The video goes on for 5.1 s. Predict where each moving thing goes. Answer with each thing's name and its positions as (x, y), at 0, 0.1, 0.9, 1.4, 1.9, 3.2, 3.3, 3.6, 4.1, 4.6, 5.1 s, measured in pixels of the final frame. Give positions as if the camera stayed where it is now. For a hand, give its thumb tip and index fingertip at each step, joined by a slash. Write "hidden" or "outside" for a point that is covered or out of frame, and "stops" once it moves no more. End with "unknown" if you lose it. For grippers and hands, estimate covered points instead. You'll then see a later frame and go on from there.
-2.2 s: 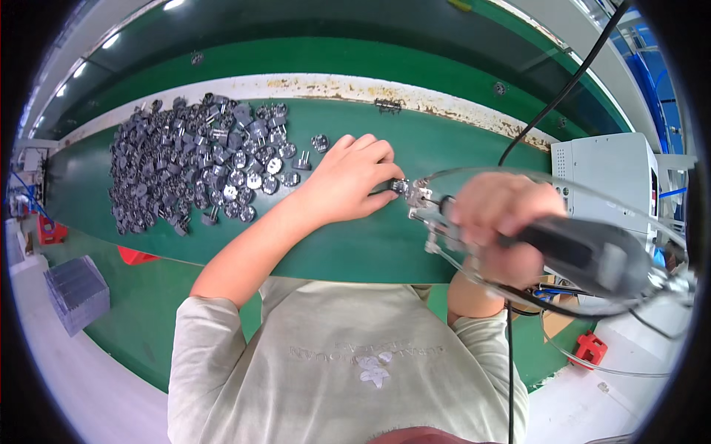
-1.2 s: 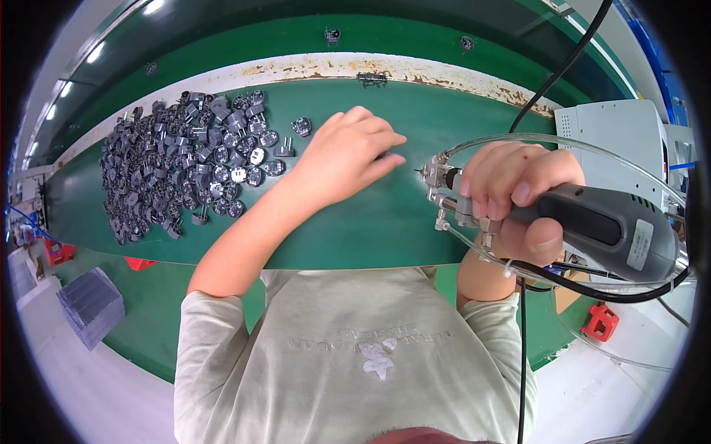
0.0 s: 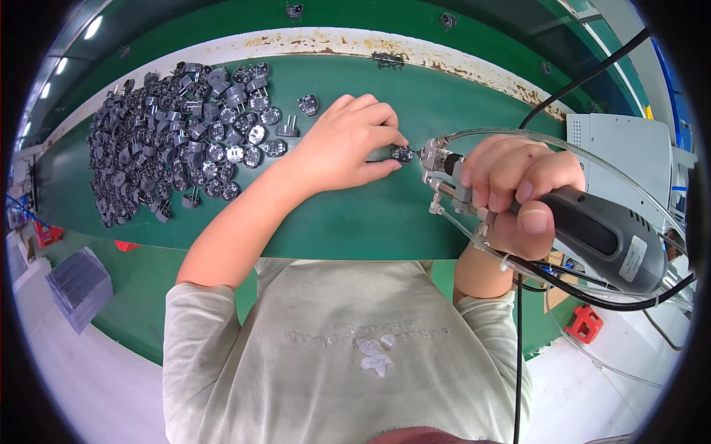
grey electric screwdriver: (555, 213) (555, 214) (552, 190) (566, 211) (554, 211) (612, 221) (607, 231) (587, 213) (561, 211) (555, 210) (570, 230)
round black plug part: (401, 154) (401, 153) (396, 159) (394, 155) (396, 153) outside stops
round black plug part: (448, 20) (448, 20) (448, 20) (448, 20) (448, 20) outside (313, 1) hidden hidden hidden hidden
round black plug part: hidden hidden hidden hidden hidden (355, 168) (355, 168) (405, 158) stops
left hand: (391, 166)/(397, 145) (391, 166)/(398, 145) (392, 165)/(398, 146) (390, 164)/(402, 146) (388, 163)/(402, 146) (310, 10)/outside (320, 13)/(321, 0) (403, 164)/(394, 138) (387, 165)/(398, 145) (387, 166)/(397, 145) (394, 167)/(404, 144)
right hand: (528, 222)/(528, 191) (531, 224)/(528, 193) (438, 176)/(473, 158) (543, 231)/(542, 189) (529, 229)/(522, 194) (523, 216)/(563, 189) (523, 219)/(565, 197) (489, 204)/(546, 182) (479, 208)/(523, 188) (493, 201)/(528, 182) (530, 258)/(560, 204)

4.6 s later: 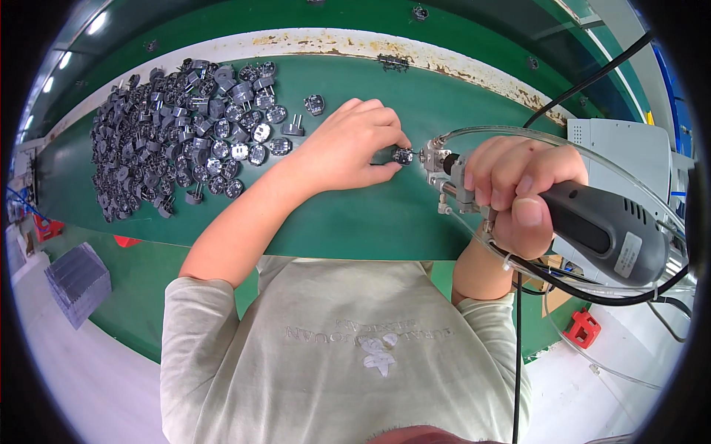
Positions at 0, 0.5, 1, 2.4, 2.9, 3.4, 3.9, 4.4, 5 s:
grey electric screwdriver: (555, 211) (570, 230) (590, 247) (594, 195) (591, 210) (595, 214) (580, 233) (562, 243) (565, 243)
round black plug part: (532, 62) (532, 62) (532, 62) (532, 62) (465, 23) hidden hidden hidden hidden
round black plug part: hidden hidden (591, 78) (591, 78) (591, 78) (490, 36) (406, 120) hidden hidden
left hand: (390, 167)/(401, 147) (397, 169)/(408, 147) (409, 157)/(412, 148) (470, 50)/(464, 25) (437, 47)/(428, 34) (460, 49)/(456, 34) (389, 133)/(395, 107) (399, 159)/(404, 145) (411, 161)/(413, 148)
right hand: (495, 202)/(530, 184) (531, 257)/(559, 206) (567, 282)/(586, 226) (562, 180)/(572, 156) (564, 219)/(578, 171) (569, 231)/(580, 180) (570, 279)/(577, 211) (587, 319)/(586, 246) (581, 320)/(592, 233)

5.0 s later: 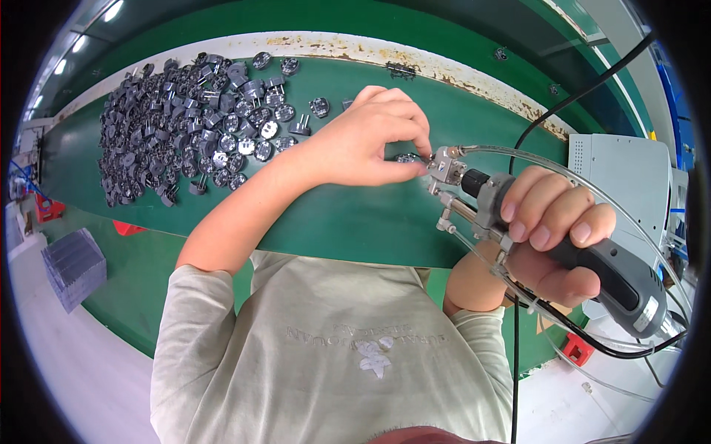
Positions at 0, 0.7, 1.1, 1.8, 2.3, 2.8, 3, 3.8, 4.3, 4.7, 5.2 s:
grey electric screwdriver: (561, 244) (595, 202) (601, 206) (553, 217) (542, 209) (575, 234) (556, 219) (540, 220) (531, 222) (536, 211) (537, 212)
left hand: (413, 166)/(416, 153) (410, 100)/(419, 91) (401, 134)/(407, 82) (393, 174)/(401, 156) (394, 177)/(400, 159) (394, 173)/(398, 157) (391, 173)/(397, 157) stops
right hand: (577, 323)/(587, 234) (548, 214)/(562, 146) (592, 206)/(595, 163) (527, 239)/(541, 197) (514, 226)/(522, 193) (555, 264)/(553, 216) (544, 251)/(541, 207) (481, 251)/(514, 205) (492, 251)/(503, 213) (500, 238)/(509, 203) (510, 239)/(514, 205)

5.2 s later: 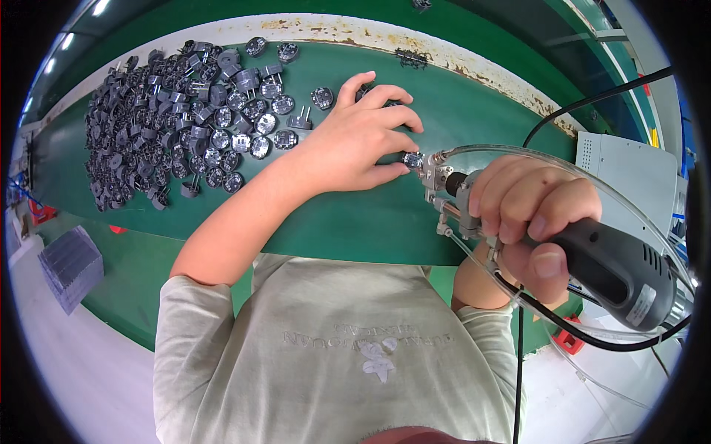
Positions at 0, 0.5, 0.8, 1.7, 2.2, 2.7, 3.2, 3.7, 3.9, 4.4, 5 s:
grey electric screwdriver: (564, 243) (576, 262) (576, 268) (607, 255) (612, 262) (591, 249) (576, 237) (564, 243) (571, 229) (622, 262) (617, 251)
round black plug part: (412, 161) (423, 158) (421, 159) (434, 162) (434, 162) (434, 162) (426, 160) (420, 159) (421, 160) outside outside
round black plug part: (422, 3) (422, 3) (422, 3) (422, 3) outside hidden hidden hidden hidden hidden hidden
left hand: (394, 169)/(407, 153) (399, 172)/(405, 163) (397, 170)/(398, 167) outside outside (393, 147)/(412, 111) (403, 169)/(413, 141) (406, 165)/(407, 147) (407, 165)/(407, 146) (387, 1)/outside (501, 78)/(494, 60)
right hand: (535, 269)/(541, 231) (567, 308)/(571, 261) (564, 316)/(572, 267) (588, 255)/(592, 224) (580, 278)/(600, 233) (569, 270)/(575, 222) (546, 256)/(557, 206) (508, 225)/(528, 206) (459, 209)/(506, 188) (581, 264)/(604, 225) (593, 251)/(601, 214)

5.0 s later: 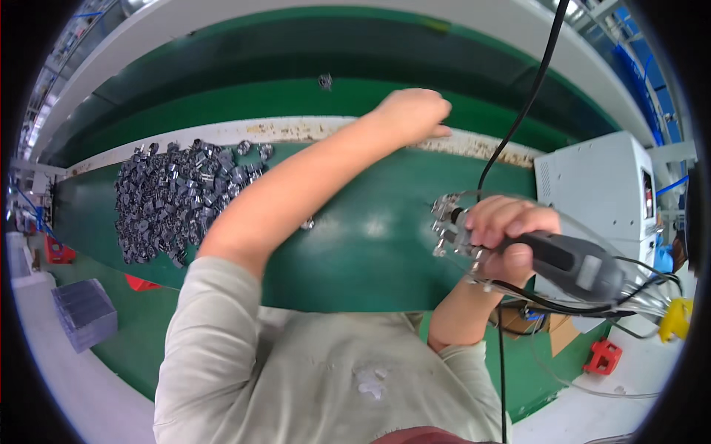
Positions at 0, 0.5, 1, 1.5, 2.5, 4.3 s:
grey electric screwdriver: (541, 252) (475, 263) (465, 251) (453, 257) (458, 257) (500, 259)
round black plug part: (307, 223) (307, 223) (350, 220) (349, 221) (344, 221) (198, 115)
left hand: (443, 134)/(435, 119) (363, 236)/(366, 208) (364, 233)/(368, 215) (366, 234)/(369, 215) (360, 231)/(368, 216) (348, 228)/(360, 212)
right hand: (502, 260)/(517, 225) (454, 288)/(463, 250) (444, 271)/(454, 237) (421, 266)/(437, 243) (436, 282)/(443, 249) (486, 296)/(489, 240)

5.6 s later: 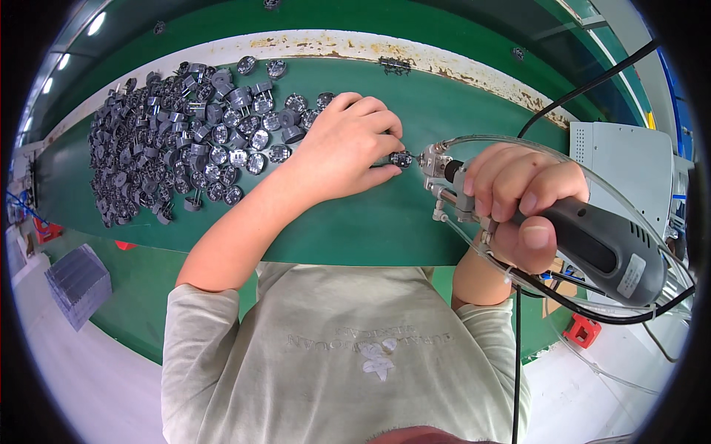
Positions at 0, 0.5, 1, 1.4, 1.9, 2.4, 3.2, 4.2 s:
grey electric screwdriver: (558, 224) (580, 235) (558, 228) (553, 231) (559, 216) (596, 241) (589, 239) (562, 228)
round black plug part: (401, 159) (393, 165) (395, 159) (390, 157) (389, 180) (356, 82) outside hidden
round black plug part: hidden hidden hidden hidden hidden (346, 177) (346, 177) (390, 164)
left hand: (391, 170)/(394, 151) (392, 169)/(396, 149) (388, 167)/(397, 150) (388, 167)/(396, 151) (388, 165)/(394, 151) (392, 8)/outside (390, 171)/(398, 148) (390, 172)/(395, 153)
right hand: (512, 238)/(531, 202) (528, 264)/(548, 213) (539, 252)/(537, 214) (519, 247)/(523, 212) (448, 234)/(495, 190) (499, 221)/(556, 199) (539, 243)/(581, 208) (520, 235)/(558, 200)

